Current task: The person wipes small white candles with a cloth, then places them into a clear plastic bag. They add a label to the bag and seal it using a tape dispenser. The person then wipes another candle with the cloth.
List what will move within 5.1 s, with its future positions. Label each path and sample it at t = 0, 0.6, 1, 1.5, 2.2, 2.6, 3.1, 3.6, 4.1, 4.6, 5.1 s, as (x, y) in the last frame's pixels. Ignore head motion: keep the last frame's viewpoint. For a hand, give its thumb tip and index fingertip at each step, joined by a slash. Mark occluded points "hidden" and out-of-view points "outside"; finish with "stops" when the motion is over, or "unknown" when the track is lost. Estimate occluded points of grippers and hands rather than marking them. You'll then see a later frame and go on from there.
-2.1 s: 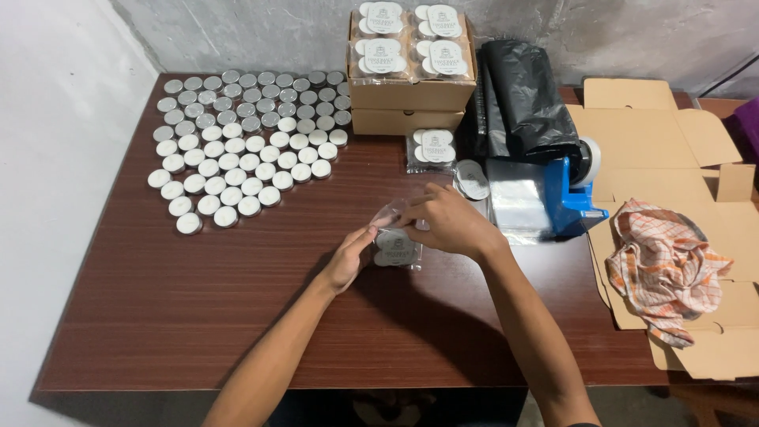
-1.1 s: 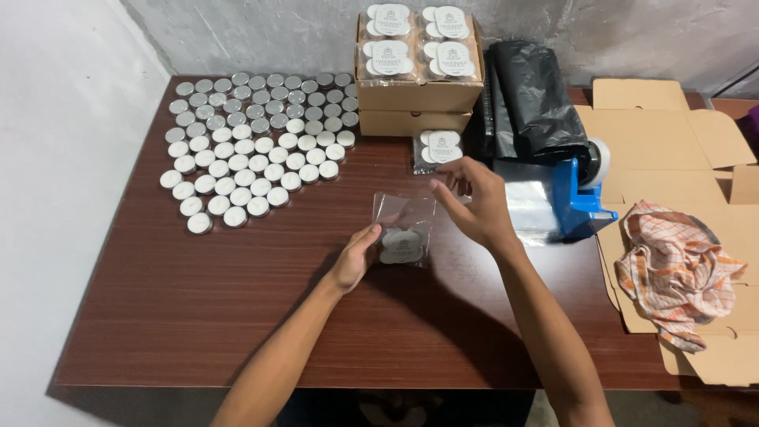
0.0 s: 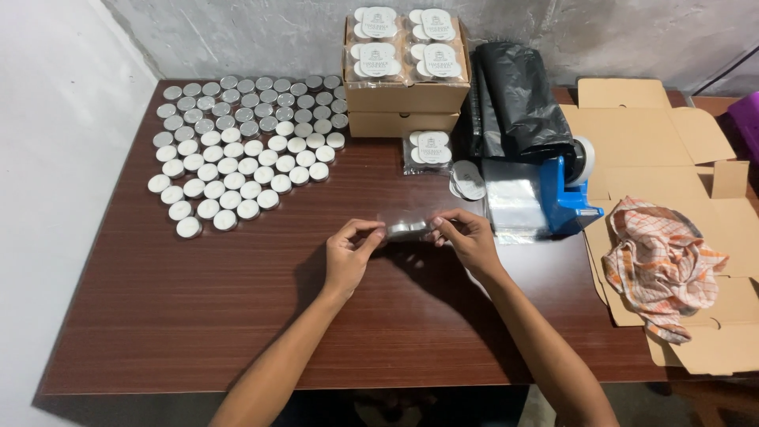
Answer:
clear plastic bag of candles with label: (407, 228) (410, 227) (412, 236) (411, 233) (409, 237) (412, 237) (415, 248) stops
left hand: (385, 233)/(383, 224) (384, 237)/(384, 240) (382, 234)/(372, 220) (388, 240)/(392, 228) (401, 247)/(396, 232) (397, 246)/(391, 234) (395, 251)/(398, 243) (395, 251)/(398, 248) (393, 252)/(396, 247) (395, 255)/(394, 249) (399, 254)/(401, 249)
right hand: (434, 222)/(429, 219) (441, 220)/(440, 213) (423, 240)/(426, 232) (421, 241)/(423, 231) (417, 238)/(423, 234) (420, 239)/(426, 234) (608, 190)/(611, 191) (586, 202)/(589, 201) (597, 211)/(597, 215) (592, 221)/(593, 227) (589, 220)/(589, 227)

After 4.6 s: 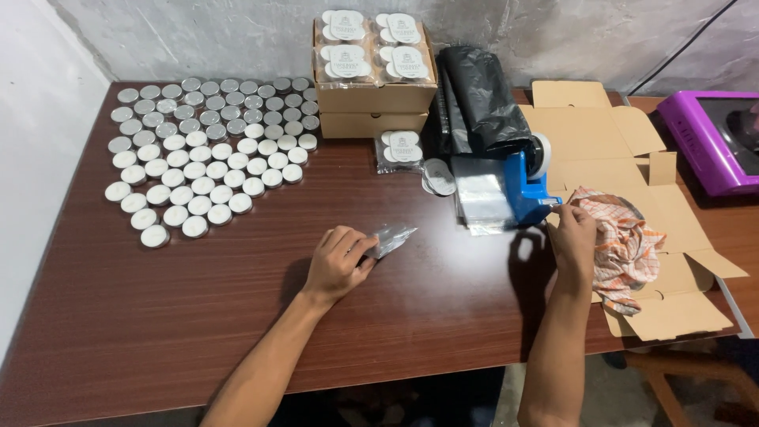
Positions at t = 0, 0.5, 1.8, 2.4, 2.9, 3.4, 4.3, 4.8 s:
clear plastic bag of candles with label: (389, 241) (394, 242) (406, 259) (419, 264) (415, 226) (406, 140) stops
orange and white checked cloth: (621, 247) (621, 247) (621, 247) (621, 247) (621, 247) (621, 247) (608, 225) (615, 234)
left hand: (374, 250)/(373, 244) (378, 249)/(380, 243) (403, 276)/(398, 277) (399, 268)/(400, 263) (367, 229)/(367, 224) (346, 216)/(349, 214) (352, 222)/(354, 221) (347, 223)/(351, 224)
right hand: (551, 209)/(552, 214) (549, 208)/(549, 214) (419, 260)/(408, 247) (418, 294)/(410, 248) (423, 230)/(422, 219) (416, 138)/(430, 122) (585, 230)/(625, 219) (619, 249)/(643, 244)

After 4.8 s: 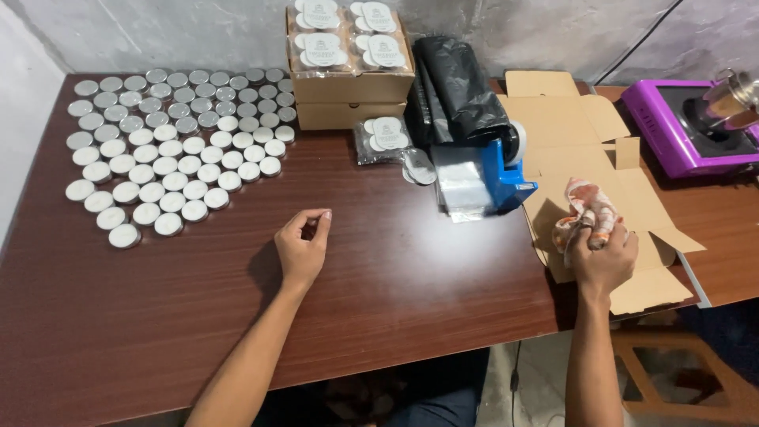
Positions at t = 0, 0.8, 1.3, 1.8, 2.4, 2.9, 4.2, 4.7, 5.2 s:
orange and white checked cloth: (586, 216) (510, 251) (513, 245) (500, 264) (446, 249) (447, 246) stops
small white tealight candle: (269, 166) (269, 166) (269, 166) (269, 166) (273, 166) (340, 208) (351, 214) stops
left hand: (327, 215)/(331, 216) (326, 212)/(330, 214) (324, 214)/(328, 214) (274, 190)/(262, 183) (282, 175)/(263, 167) (346, 219)/(334, 198) (354, 227)/(345, 198) stops
right hand: (590, 230)/(612, 225) (515, 203)/(524, 206) (552, 195)/(549, 190) (457, 225)/(465, 220) (373, 210)/(367, 197) (362, 212)/(355, 195) (361, 224)/(356, 201) stops

